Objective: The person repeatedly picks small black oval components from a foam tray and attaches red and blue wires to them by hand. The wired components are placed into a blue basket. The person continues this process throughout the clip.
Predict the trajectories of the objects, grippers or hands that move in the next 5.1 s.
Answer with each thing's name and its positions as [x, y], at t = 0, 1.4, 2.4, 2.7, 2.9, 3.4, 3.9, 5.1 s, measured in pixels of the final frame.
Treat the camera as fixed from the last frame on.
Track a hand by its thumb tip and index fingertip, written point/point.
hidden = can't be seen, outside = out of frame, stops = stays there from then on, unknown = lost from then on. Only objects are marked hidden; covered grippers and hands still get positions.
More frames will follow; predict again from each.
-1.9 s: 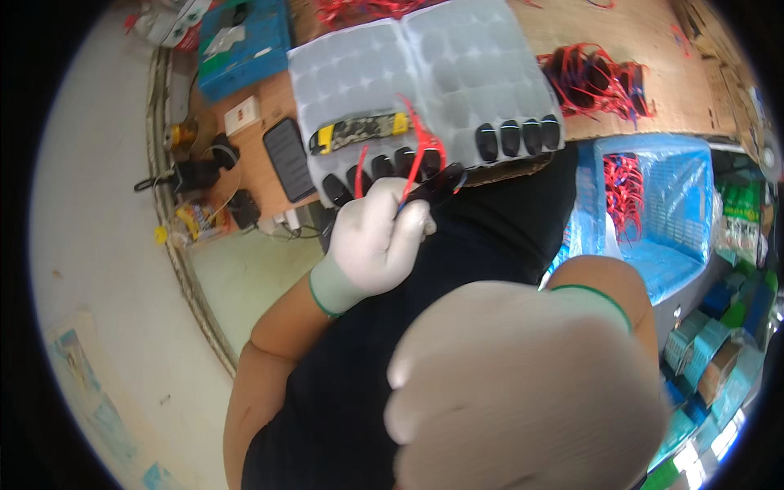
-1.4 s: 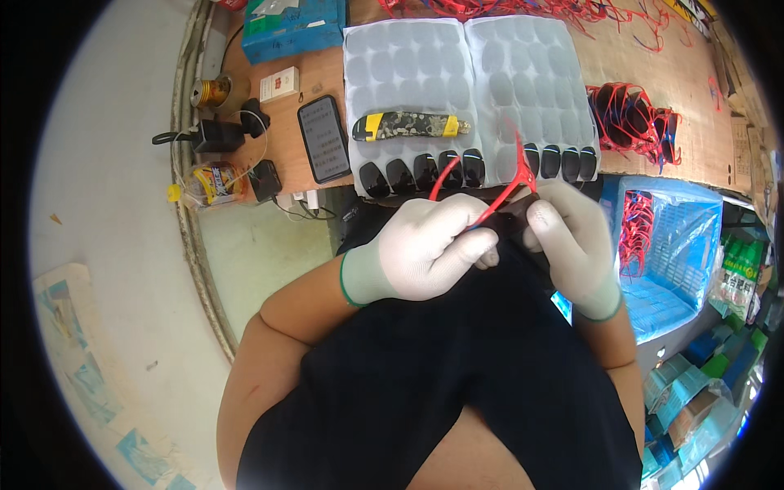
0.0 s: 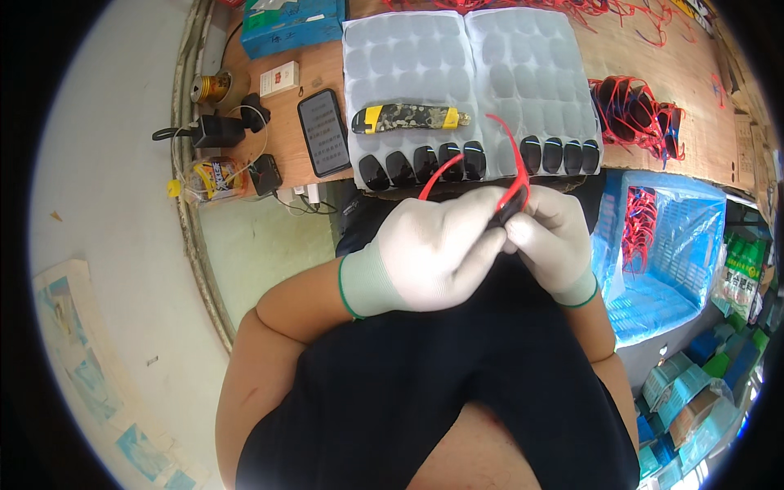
red and blue sunglasses frame: [490, 208] [546, 188] [505, 190] [491, 183] [496, 172] [543, 203] [690, 111] [674, 130]
black oval lens: [510, 208] [555, 233] hidden hidden hidden hidden hidden hidden
black oval lens: [474, 160] [467, 159] [503, 186] [490, 181] [495, 163] [537, 192] hidden hidden
black oval lens: [590, 156] [590, 156] [590, 156] [590, 156] [590, 156] [590, 156] [590, 156] [628, 162]
left hand: [497, 237]/[509, 199] [479, 173]/[463, 145] [499, 166]/[503, 169] [488, 167]/[489, 162] [498, 185]/[503, 169] [537, 216]/[535, 211] outside [409, 87]/[348, 26]
right hand: [506, 225]/[497, 229] [548, 235]/[565, 191] [533, 216]/[528, 221] [517, 215]/[519, 212] [518, 203]/[523, 198] [542, 225]/[545, 208] [686, 119]/[686, 122] [617, 166]/[615, 160]

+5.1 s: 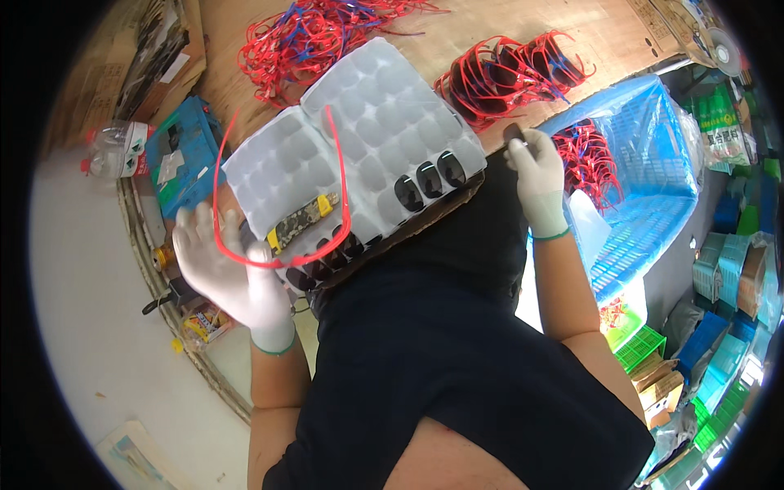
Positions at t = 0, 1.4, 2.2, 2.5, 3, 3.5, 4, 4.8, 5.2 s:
red and blue sunglasses frame: [276, 260] [378, 304] [372, 291] [363, 286] [376, 286] [376, 343] [370, 264] [365, 281] [379, 261]
black oval lens: [513, 135] [365, 321] [363, 312] [354, 297] [356, 304] [358, 364] [349, 320] hidden hidden
black oval lens: [298, 278] [298, 278] [298, 278] [298, 278] [298, 278] [298, 278] [302, 273] [356, 290] [370, 268]
left hand: [246, 245]/[198, 216] [388, 324]/[390, 314] [368, 318]/[373, 312] [365, 303]/[372, 296] [378, 312]/[368, 274] [370, 347]/[367, 321] [310, 280]/[284, 271] [323, 284]/[360, 269] [340, 264]/[363, 259]
right hand: [509, 143]/[508, 136] [411, 280]/[389, 301] [404, 289]/[386, 290] [389, 265]/[385, 281] [400, 291]/[392, 288] [391, 344]/[373, 318] [393, 308]/[344, 259] [388, 303]/[361, 305] [394, 278]/[382, 280]

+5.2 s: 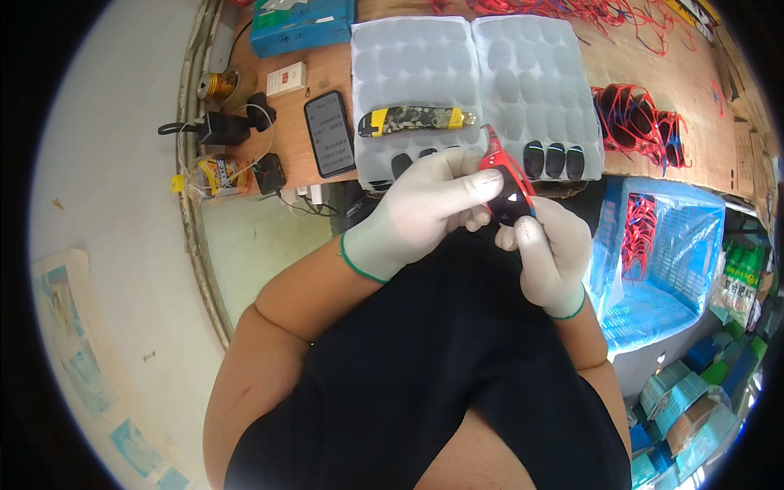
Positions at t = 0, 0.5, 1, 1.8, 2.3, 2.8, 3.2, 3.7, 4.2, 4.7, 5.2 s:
red and blue sunglasses frame: [519, 196] [525, 193] [550, 219] [560, 205] [697, 129] [680, 139] stops
red and blue sunglasses frame: hidden hidden hidden hidden hidden outside [470, 113] [466, 168] [488, 210] [495, 217] [496, 217]
black oval lens: [508, 197] [517, 196] [541, 212] [551, 197] hidden hidden hidden hidden hidden hidden hidden
black oval lens: [575, 163] [575, 163] [575, 163] [575, 163] [575, 163] [575, 163] [574, 158] [555, 175] [519, 205] [518, 225] [519, 223]
left hand: [497, 174]/[502, 185] [503, 203]/[508, 204] [528, 229]/[524, 232] [545, 195]/[541, 194] outside outside [465, 145]/[475, 128] [469, 191]/[479, 172] [494, 234]/[497, 219] [494, 236]/[498, 245] [488, 249]/[500, 240]
right hand: [522, 220]/[505, 216] [520, 216]/[516, 211] [530, 238]/[535, 226] [550, 218]/[559, 212] [690, 129]/[687, 136] [692, 141]/[692, 142] [576, 167]/[587, 151] [562, 182]/[564, 159] [532, 196]/[513, 183] [537, 216]/[512, 229] [546, 203]/[510, 211]

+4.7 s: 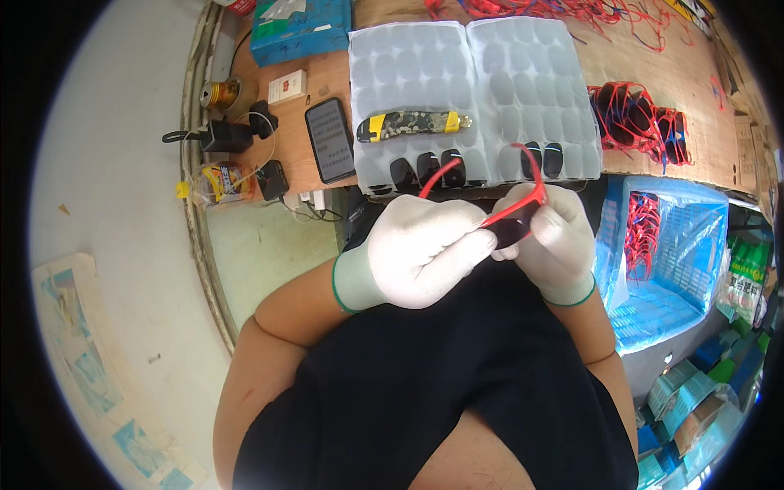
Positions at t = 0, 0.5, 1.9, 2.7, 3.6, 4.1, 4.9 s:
red and blue sunglasses frame: [490, 218] [494, 226] [421, 240] [520, 203] [499, 201] [492, 206] [500, 219]
black oval lens: [512, 225] [513, 223] [446, 244] [511, 244] hidden hidden hidden
black oval lens: [403, 175] [403, 175] [403, 175] [407, 177] [484, 199] [484, 206] [499, 204]
left hand: [488, 237]/[493, 245] [483, 249]/[495, 241] [416, 257]/[444, 236] [412, 190]/[392, 171] [470, 185]/[482, 188] [471, 185]/[476, 191] [487, 223]/[490, 227]
right hand: [531, 217]/[508, 230] [540, 203]/[506, 211] [451, 252]/[470, 213] [505, 256]/[504, 202] [504, 223]/[486, 224] [493, 227]/[489, 215] [498, 231]/[499, 222]

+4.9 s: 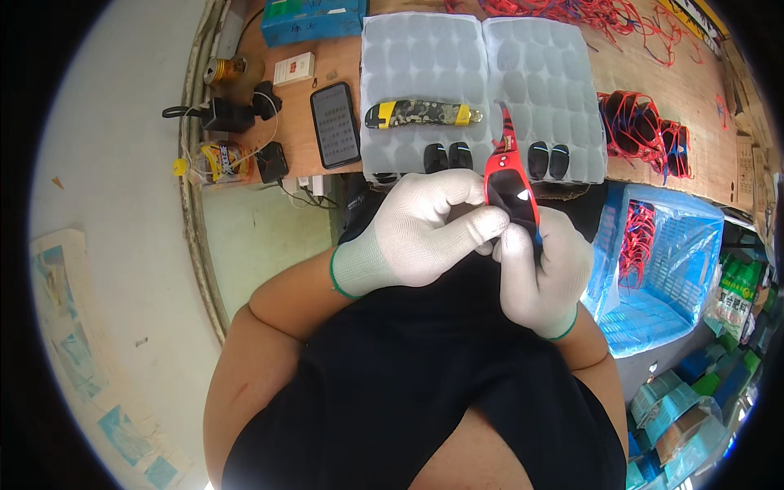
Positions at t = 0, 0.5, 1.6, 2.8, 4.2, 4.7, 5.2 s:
red and blue sunglasses frame: [522, 211] [530, 197] [680, 150] [693, 151] stops
red and blue sunglasses frame: hidden hidden outside [472, 175] [492, 194] [497, 195] [480, 208]
black oval lens: [559, 162] [559, 162] [559, 162] [560, 150] [512, 206] [512, 201] [495, 216]
left hand: [500, 217]/[500, 221] [491, 206]/[494, 209] outside [467, 197]/[483, 188] [493, 206]/[491, 217] [502, 226]/[531, 194] [476, 237]/[504, 203]
right hand: [508, 225]/[509, 216] [501, 221]/[518, 221] [688, 141]/[685, 145] [570, 161]/[563, 140] [528, 195]/[506, 202] [510, 214]/[508, 228] [502, 231]/[494, 242]

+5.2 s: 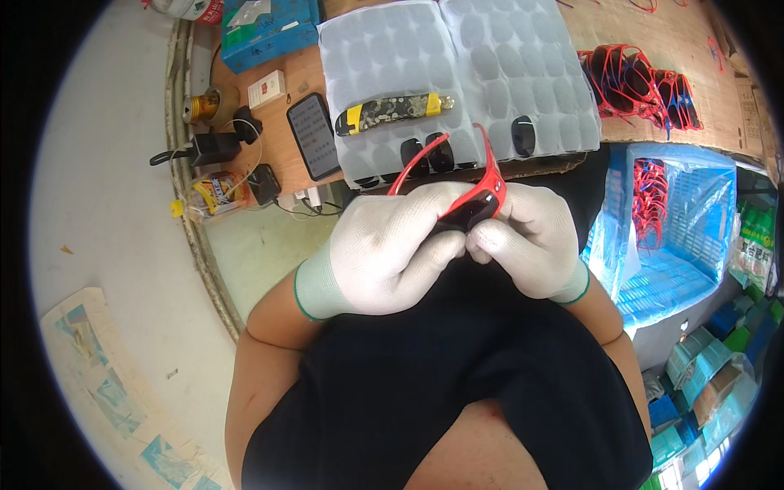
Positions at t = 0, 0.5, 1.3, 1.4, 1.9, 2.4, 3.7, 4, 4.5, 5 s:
red and blue sunglasses frame: [451, 208] [451, 192] [533, 169] [532, 171] [479, 190] [489, 189] [503, 166] [519, 164] [602, 136] [679, 106]
black oval lens: [468, 214] [452, 202] [520, 209] [532, 208] hidden hidden hidden hidden hidden hidden
black oval lens: [413, 156] [413, 156] [418, 159] [430, 176] [466, 189] [472, 184] [490, 155] [506, 159] [591, 121] hidden
left hand: [452, 239]/[475, 199] [433, 226]/[463, 189] [424, 166]/[407, 145] [420, 180]/[410, 159] [433, 168]/[464, 175] [445, 169]/[458, 173] [475, 182]/[487, 173] [493, 171]/[500, 166] outside outside
right hand: [479, 229]/[473, 241] [471, 217]/[491, 178] [513, 237]/[516, 152] [517, 219]/[515, 168] [487, 216]/[469, 221] [493, 211]/[476, 208] [499, 191]/[486, 195] [505, 198]/[500, 193] [594, 146]/[602, 135] [687, 91]/[683, 97]

